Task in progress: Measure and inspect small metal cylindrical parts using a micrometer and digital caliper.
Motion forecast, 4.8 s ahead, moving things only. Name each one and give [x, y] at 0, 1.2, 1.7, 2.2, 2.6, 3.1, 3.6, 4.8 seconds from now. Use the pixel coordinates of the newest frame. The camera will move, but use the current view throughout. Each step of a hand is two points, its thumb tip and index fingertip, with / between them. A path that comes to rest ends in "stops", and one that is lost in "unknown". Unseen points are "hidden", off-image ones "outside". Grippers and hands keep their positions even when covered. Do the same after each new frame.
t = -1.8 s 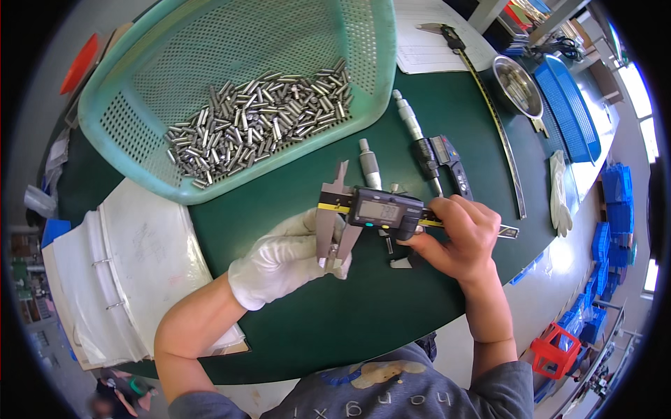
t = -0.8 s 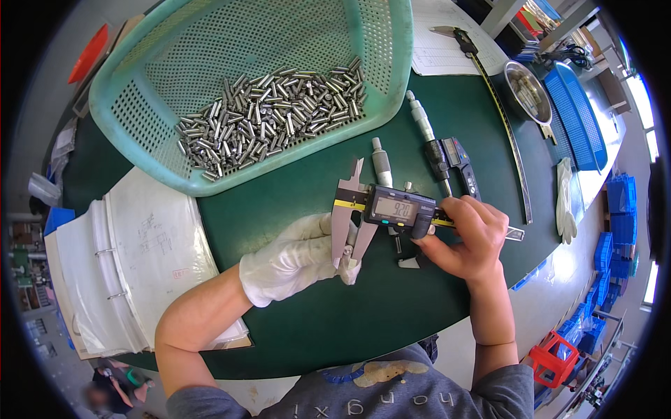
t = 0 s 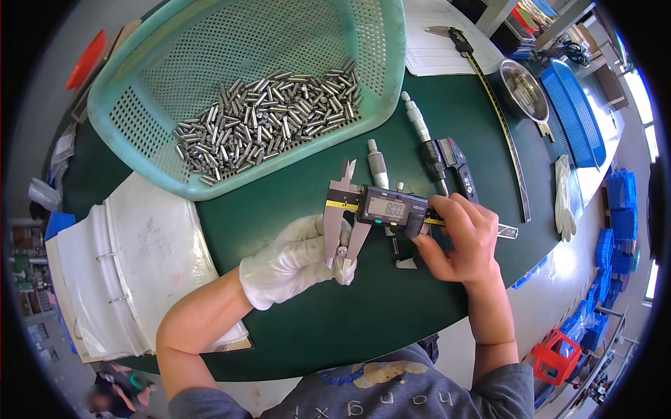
digital caliper: [398, 212] [412, 207] [434, 185] [451, 184] [515, 122] [444, 62] stops
gray digital micrometer: [382, 183] [382, 183] [382, 183] [382, 183] [382, 183] [382, 183] [382, 183] [425, 227]
small steel pin: [342, 253] [356, 242] [368, 238] [368, 242] [368, 244] [361, 227] [347, 204] [372, 191]
left hand: [324, 245]/[347, 243] [336, 234]/[348, 235] [360, 230]/[376, 224] [360, 225]/[375, 227] [360, 239]/[361, 237] [347, 218]/[354, 218] [335, 202]/[340, 199] [363, 184]/[368, 186]
right hand: [412, 234]/[434, 207] [421, 230]/[451, 214] [442, 214]/[459, 197] [448, 209]/[460, 188] [508, 154]/[519, 170] [452, 80]/[464, 83] [451, 133]/[448, 120] [420, 229]/[417, 211]

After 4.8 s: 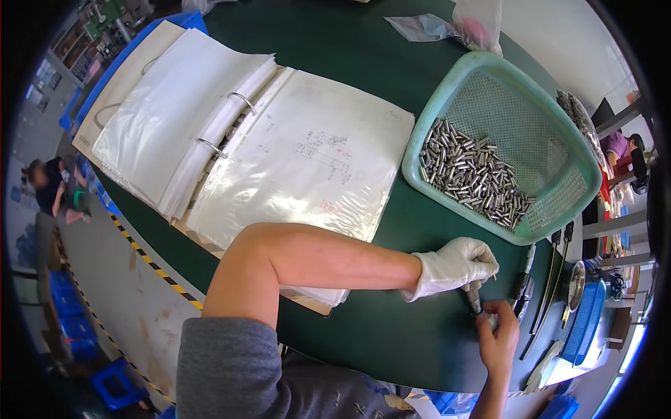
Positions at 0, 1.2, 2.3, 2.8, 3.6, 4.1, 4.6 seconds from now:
gray digital micrometer: [486, 318] [515, 307] [515, 307] [510, 306] stops
small steel pin: [495, 277] [466, 304] [461, 302] stops
left hand: [496, 269]/[492, 271] [469, 298]/[460, 296] [464, 296]/[461, 294] stops
right hand: [484, 317]/[489, 306] [526, 294]/[503, 289] [529, 291]/[498, 285] [523, 290]/[496, 284] [530, 289]/[496, 284] [523, 287]/[496, 279] [524, 288]/[494, 283]

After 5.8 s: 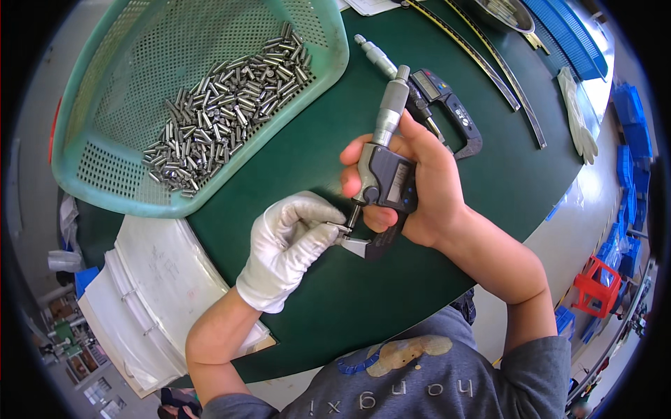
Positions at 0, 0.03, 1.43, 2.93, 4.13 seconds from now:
small steel pin: [342, 227] [342, 228] [330, 196] [340, 218] [341, 231]
left hand: [335, 230]/[336, 222] [335, 230]/[337, 222] [272, 179]/[322, 168] [330, 219]/[337, 206] [326, 226]/[330, 221]
right hand: [404, 111]/[349, 159] [405, 112]/[350, 159] [431, 110]/[374, 144] [434, 100]/[368, 152] [408, 104]/[351, 160]

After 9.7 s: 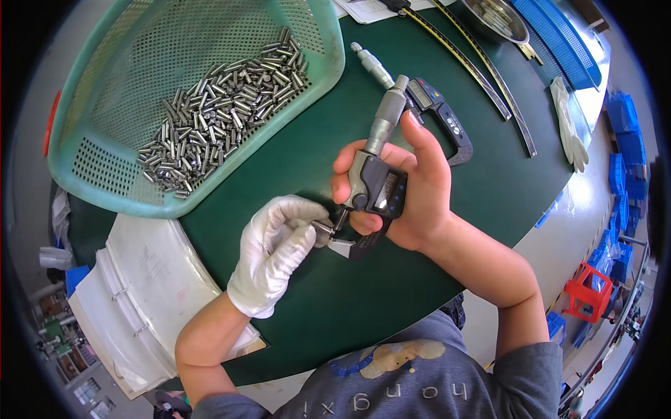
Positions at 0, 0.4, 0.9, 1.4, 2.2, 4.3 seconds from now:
gray digital micrometer: [377, 185] [375, 184] [375, 187] [375, 185] [379, 172] hidden
left hand: [316, 231]/[317, 218] [323, 236]/[321, 224] [165, 148]/[151, 133] [190, 114]/[184, 102] [304, 195]/[304, 194] [323, 238]/[322, 231]
right hand: [413, 111]/[340, 167] [411, 111]/[342, 166] [408, 115]/[347, 170] [403, 115]/[342, 167] [392, 119]/[340, 154] unknown

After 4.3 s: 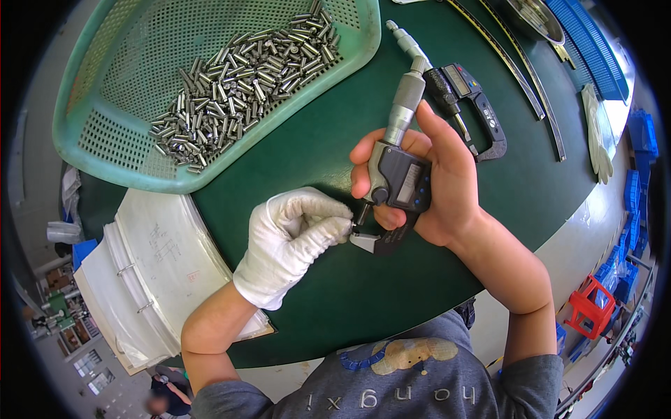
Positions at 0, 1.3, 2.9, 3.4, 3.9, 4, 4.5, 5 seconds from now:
gray digital micrometer: hidden [396, 181] hidden [401, 178] [402, 181] [401, 181] [401, 181] [380, 196]

